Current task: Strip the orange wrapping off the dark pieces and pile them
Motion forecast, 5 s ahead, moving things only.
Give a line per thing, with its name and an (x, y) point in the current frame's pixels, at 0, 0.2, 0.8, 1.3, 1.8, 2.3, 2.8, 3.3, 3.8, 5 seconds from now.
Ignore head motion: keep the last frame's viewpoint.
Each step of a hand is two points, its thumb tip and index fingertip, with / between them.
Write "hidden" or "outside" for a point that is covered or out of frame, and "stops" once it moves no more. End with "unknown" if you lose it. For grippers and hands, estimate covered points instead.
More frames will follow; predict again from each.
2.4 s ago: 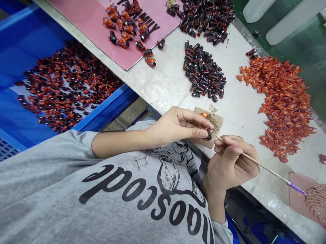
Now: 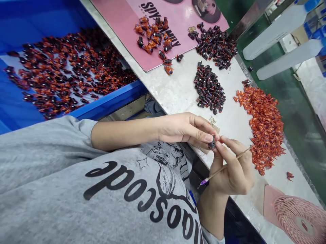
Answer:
wooden stick with purple end: (226, 166) (225, 168) (228, 166) (229, 166) (225, 167) (231, 161) (236, 160) (249, 165) hidden (215, 151)
dark plastic cylinder piece: (212, 144) (209, 141) (220, 137) (222, 138) (218, 142) (220, 133) (227, 131) (192, 90) (188, 61) (202, 124)
orange translucent plastic piece: (216, 138) (215, 138) (222, 143) (225, 147) (220, 149) (224, 142) (221, 131) (194, 93) (192, 66) (206, 127)
left hand: (217, 145)/(218, 137) (217, 142)/(216, 134) (223, 146)/(226, 139) (226, 148)/(228, 144) (221, 143)/(220, 149) (224, 146)/(222, 140) (226, 129)/(221, 126) (197, 95)/(194, 92) (194, 68)/(188, 62) (201, 125)/(194, 125)
right hand: (214, 144)/(217, 142) (215, 145)/(217, 140) (218, 147)/(230, 138) (212, 145)/(227, 142) (213, 142)/(216, 147) (212, 143)/(233, 133) (214, 142)/(239, 130) (243, 144)/(255, 144) unknown

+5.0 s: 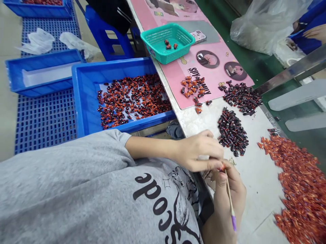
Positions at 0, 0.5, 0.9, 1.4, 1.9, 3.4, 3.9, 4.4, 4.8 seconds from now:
wooden stick with purple end: (230, 200) outside (259, 235) (247, 222) (246, 211) hidden (257, 224) (249, 219) (271, 236)
dark plastic cylinder piece: (221, 168) (214, 130) (211, 111) (209, 97) stops
dark plastic cylinder piece: hidden hidden hidden hidden (213, 160) (222, 163) (222, 175) (221, 176) (223, 181)
left hand: (219, 166)/(211, 164) (211, 92)/(210, 90) (219, 124)/(218, 120) (210, 123)/(208, 128) (214, 166)/(208, 165) (224, 170)/(230, 165) (229, 183)/(226, 172) (229, 185)/(225, 173) (229, 189)/(228, 177)
right hand: (219, 172)/(211, 164) (268, 212)/(260, 196) unknown

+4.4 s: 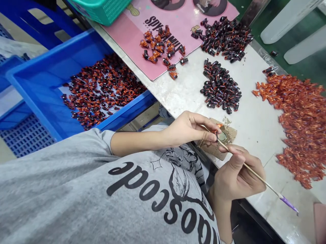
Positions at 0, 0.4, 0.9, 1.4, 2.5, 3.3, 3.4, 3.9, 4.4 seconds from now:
wooden stick with purple end: (250, 169) (276, 178) (269, 176) outside (277, 146) (256, 180) (252, 177) (244, 162) (243, 168)
dark plastic cylinder piece: (214, 136) (217, 141) (216, 141) (211, 133) (238, 136) (233, 143) (234, 142) (231, 132) (224, 143)
orange translucent plastic piece: hidden hidden hidden hidden (247, 126) (245, 149) (245, 147) (235, 139) (226, 148)
left hand: (223, 143)/(219, 132) (224, 147)/(223, 135) (223, 146)/(224, 133) (217, 140)/(216, 128) (236, 145)/(241, 128) (240, 148)/(237, 133) (240, 148)/(237, 132) (238, 144)/(235, 129) (231, 145)/(223, 148)
right hand: (236, 151)/(230, 150) (254, 156)/(246, 154) (244, 149)/(238, 148) outside/(300, 158) (244, 129)/(252, 122) (238, 150)/(252, 145) (233, 150)/(247, 143) (216, 142)/(238, 131) (221, 139)/(223, 142)

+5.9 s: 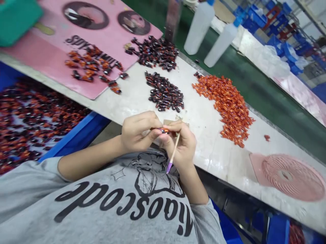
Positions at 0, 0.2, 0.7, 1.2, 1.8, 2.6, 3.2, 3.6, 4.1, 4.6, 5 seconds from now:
wooden stick with purple end: (174, 152) (209, 147) (220, 130) (204, 134) (202, 134) (199, 140) (200, 128) (197, 127) (197, 128) (250, 149) (218, 114)
dark plastic cylinder piece: (161, 130) (124, 78) hidden hidden hidden hidden hidden hidden hidden hidden hidden
orange translucent plastic piece: (166, 131) (129, 80) hidden hidden hidden hidden hidden hidden hidden hidden hidden
dark plastic cylinder piece: hidden hidden hidden hidden (159, 123) (169, 130) (170, 135) (171, 136) (170, 136) (164, 134) (165, 136)
left hand: (161, 131)/(162, 131) (129, 87)/(123, 83) (135, 77)/(137, 70) (149, 84)/(152, 90) (161, 128)/(165, 121) (173, 130)/(172, 123) (174, 139)/(174, 129) (174, 142)/(173, 130) (175, 143)/(173, 132) (169, 137)/(166, 130) (170, 137)/(165, 131)
right hand: (162, 136)/(164, 134) (208, 130)/(196, 130) (232, 129)/(215, 125) (189, 126)/(186, 130) (187, 126)/(185, 130) (187, 130)/(181, 132) (192, 123)/(185, 131) (196, 118)/(186, 129) (191, 120)/(184, 130) (252, 131)/(238, 137) (215, 108)/(215, 108)

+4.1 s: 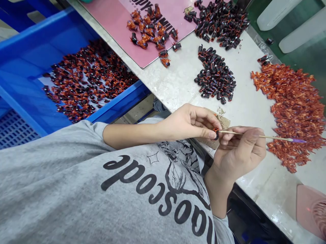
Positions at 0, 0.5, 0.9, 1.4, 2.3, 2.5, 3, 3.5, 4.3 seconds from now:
wooden stick with purple end: (262, 136) outside (273, 122) (264, 170) (256, 193) (255, 189) (247, 168) (249, 157) (236, 171)
dark plastic cylinder piece: (216, 134) (209, 129) (210, 131) (230, 143) (244, 155) (240, 156) (229, 142) (226, 134) (228, 150)
orange translucent plastic piece: hidden hidden hidden (235, 139) (246, 159) (243, 161) (231, 145) (227, 138) (229, 155)
left hand: (222, 144)/(219, 130) (215, 134)/(211, 125) (218, 135)/(210, 126) (239, 147)/(228, 137) (254, 171)/(241, 150) (248, 168)/(241, 155) (238, 150)/(231, 144) (237, 134)/(222, 136) (221, 149)/(213, 152)
right hand: (258, 123)/(234, 132) outside/(307, 165) (270, 114)/(272, 114) (237, 146)/(234, 144) (226, 155)/(255, 161) (225, 153)/(245, 159) (224, 139)/(228, 143) (218, 134)/(237, 128) (221, 150)/(218, 145)

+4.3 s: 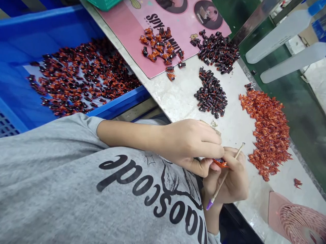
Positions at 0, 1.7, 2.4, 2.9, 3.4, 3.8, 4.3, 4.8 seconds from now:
wooden stick with purple end: (225, 177) (228, 202) hidden hidden (249, 180) (218, 166) (218, 166) (225, 171)
dark plastic cylinder piece: (220, 160) (219, 169) hidden hidden hidden hidden hidden hidden
orange translucent plastic piece: (221, 164) (223, 168) (168, 62) hidden hidden hidden hidden hidden
dark plastic cylinder piece: hidden hidden hidden hidden hidden (201, 108) (202, 128) (203, 135)
left hand: (214, 158)/(208, 160) (214, 168)/(225, 166) (164, 61)/(166, 60) (174, 66)/(178, 59) (197, 91)/(200, 97) (199, 113)/(201, 108) (207, 133)/(210, 126) (208, 138)/(210, 131)
right hand: (214, 159)/(212, 155) (222, 172)/(205, 172) unknown

